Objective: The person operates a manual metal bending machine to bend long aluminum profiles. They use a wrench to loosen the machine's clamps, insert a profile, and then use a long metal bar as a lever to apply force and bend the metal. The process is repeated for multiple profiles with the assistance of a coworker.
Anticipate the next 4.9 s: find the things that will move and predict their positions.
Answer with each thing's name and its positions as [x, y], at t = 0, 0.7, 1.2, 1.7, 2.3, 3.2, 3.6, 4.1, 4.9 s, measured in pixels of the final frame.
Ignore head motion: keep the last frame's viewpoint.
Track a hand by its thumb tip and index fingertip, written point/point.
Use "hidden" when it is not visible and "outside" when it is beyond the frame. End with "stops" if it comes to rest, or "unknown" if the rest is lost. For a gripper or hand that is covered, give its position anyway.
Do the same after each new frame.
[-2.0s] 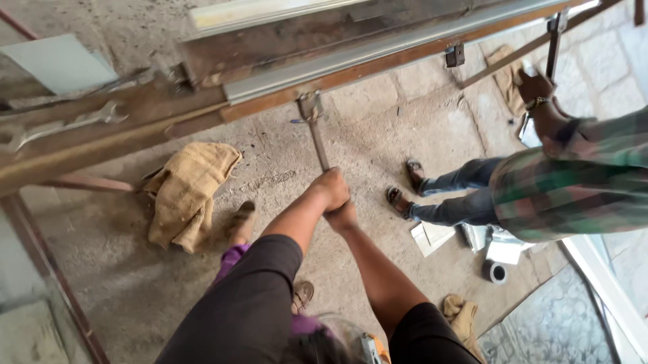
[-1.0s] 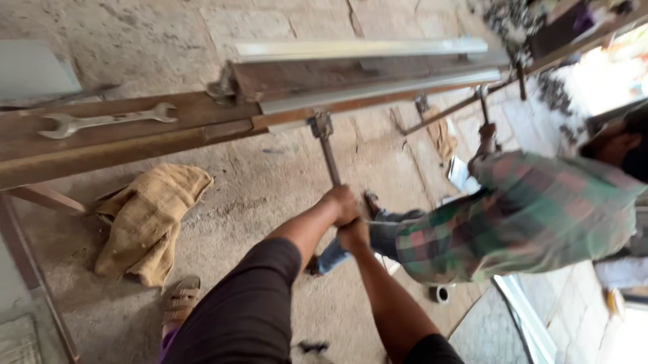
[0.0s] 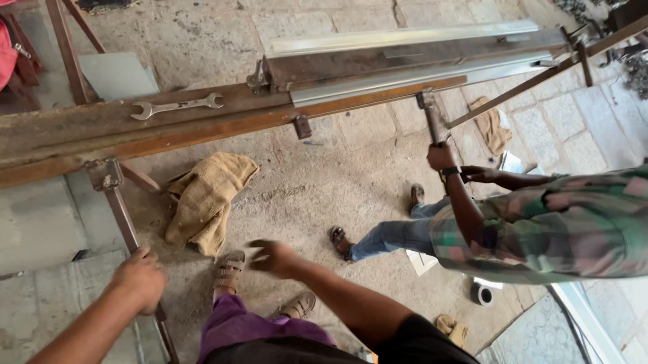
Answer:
long rusty bending lever bar with handles: [299, 114] [268, 91] [240, 90] [87, 119] outside outside outside stops
silver open-ended wrench: [178, 105] [178, 105] [178, 105] [178, 105] [178, 105] [178, 105] [156, 66] [122, 77] [167, 74]
left hand: [145, 298]/[153, 286] [269, 108]/[271, 118] [240, 100]/[245, 112] [84, 136]/[98, 144] outside [51, 191]/[50, 190] [186, 80]/[175, 44] [101, 55]/[91, 51] [162, 45]/[151, 36]
right hand: [254, 271]/[250, 250] [359, 225]/[367, 217] [379, 173]/[389, 177] [315, 206]/[322, 208] [111, 188]/[127, 182] [87, 125]/[97, 82] [289, 177]/[286, 169] [313, 161]/[312, 156] [312, 143]/[309, 143]

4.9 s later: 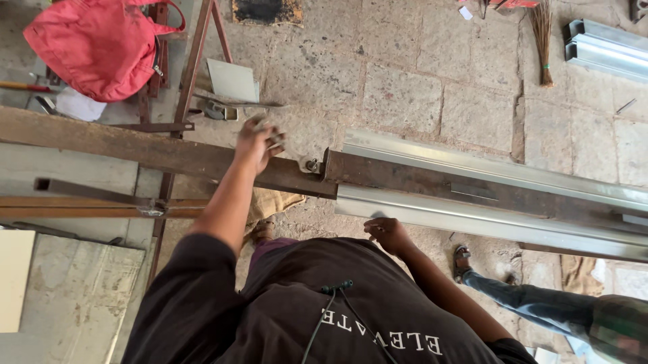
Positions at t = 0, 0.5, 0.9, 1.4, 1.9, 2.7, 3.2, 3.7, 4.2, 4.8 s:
silver open-ended wrench: [271, 140] [283, 146] [287, 170] [336, 168] [297, 157] [319, 176] [304, 176] [343, 136] [329, 136] [257, 150]
clamp bolt with nut: [313, 166] [309, 160] [304, 152] [313, 153] [326, 165] [318, 160] [318, 163] [321, 168] [316, 162] [337, 168]
left hand: [269, 126]/[265, 118] [242, 124]/[255, 125] [255, 188]/[258, 180] [357, 226]/[357, 194] [219, 162]/[226, 167] [234, 154]/[241, 160] [267, 154]/[269, 156] [308, 174]/[307, 154] [317, 181]/[307, 148] [334, 188]/[329, 169]
right hand: [368, 230]/[366, 228] [370, 230]/[368, 224] [317, 190]/[317, 180] [354, 178]/[356, 165] [289, 166]/[290, 160] [319, 203]/[309, 190] [297, 193]/[284, 168] [334, 132]/[342, 123] [322, 160]/[318, 136] [250, 156]/[242, 136]

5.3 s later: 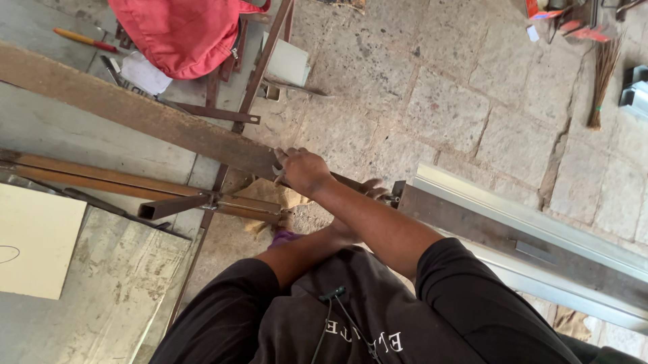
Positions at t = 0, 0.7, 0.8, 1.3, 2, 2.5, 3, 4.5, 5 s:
silver open-ended wrench: [294, 174] [294, 166] [296, 166] [306, 183] stops
left hand: [384, 214]/[383, 196] [371, 212]/[363, 191] [365, 214]/[355, 191] [358, 167]/[358, 166] [349, 138]/[336, 150] [351, 142]/[344, 138] [356, 131]/[342, 126] [352, 143]/[348, 127] [355, 149]/[352, 138]
right hand: [282, 172]/[278, 144] [283, 167]/[273, 142] [289, 161]/[283, 139] [425, 185]/[428, 172] [458, 231]/[457, 223] [461, 230]/[460, 223] [461, 233]/[460, 226] [463, 239]/[462, 232] [462, 239]/[460, 233]

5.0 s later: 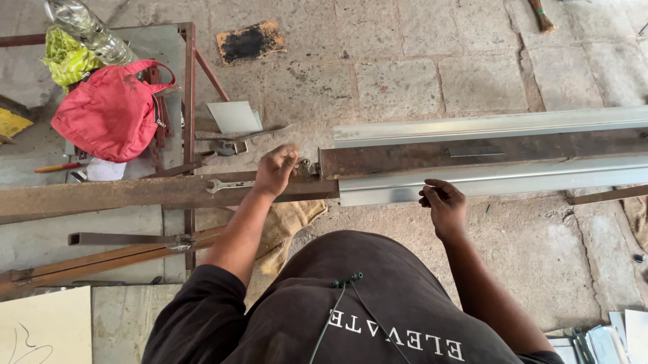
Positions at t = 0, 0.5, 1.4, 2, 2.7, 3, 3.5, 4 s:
long silver sheet-metal profile: [526, 179] [526, 179] [450, 183] [460, 187] [478, 294] [493, 312] [647, 321] outside
left hand: [289, 151]/[291, 145] [281, 157]/[284, 162] [291, 213]/[294, 220] [378, 199]/[376, 200] [394, 293]/[389, 293] [408, 277]/[403, 282] [610, 255]/[602, 245] outside
right hand: [428, 188]/[425, 183] [430, 189]/[427, 184] [557, 182]/[535, 193] [553, 178]/[532, 187] [586, 310]/[575, 312] [606, 352]/[593, 354] outside outside

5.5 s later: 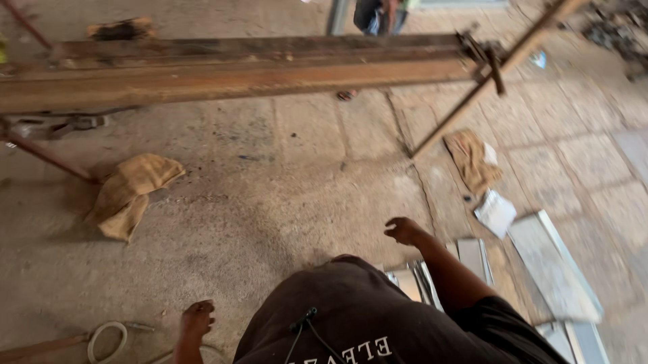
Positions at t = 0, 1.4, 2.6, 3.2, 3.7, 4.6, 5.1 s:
long silver sheet-metal profile: [339, 16] [339, 16] [339, 16] [339, 16] [256, 115] [229, 116] [246, 121]
dark steel clamping beam: [268, 49] [243, 96] [215, 35] [199, 41] [178, 37] stops
left hand: [211, 299]/[213, 299] [149, 110]/[159, 121] [124, 90]/[141, 99] [139, 99]/[153, 108] [181, 111]/[173, 109] [168, 117]/[161, 120] [183, 121]/[174, 120]
right hand: [382, 231]/[384, 224] [348, 50]/[342, 57] [343, 26]/[339, 36] [348, 43]/[347, 55] [334, 77]/[342, 79] [314, 104]/[325, 99] [326, 96]/[334, 88]

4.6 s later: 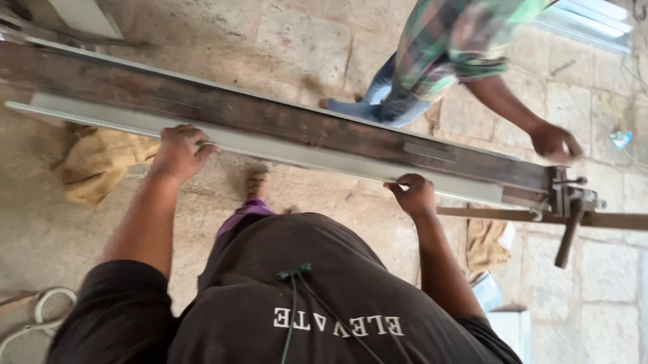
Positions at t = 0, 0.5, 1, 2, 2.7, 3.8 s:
long silver sheet-metal profile: [283, 152] [294, 153] [379, 130] stops
left hand: [219, 147]/[209, 145] [234, 153]/[223, 146] [135, 265]/[131, 258] outside outside outside
right hand: [386, 185]/[398, 183] [399, 174]/[411, 169] [289, 200]/[293, 187] outside outside outside

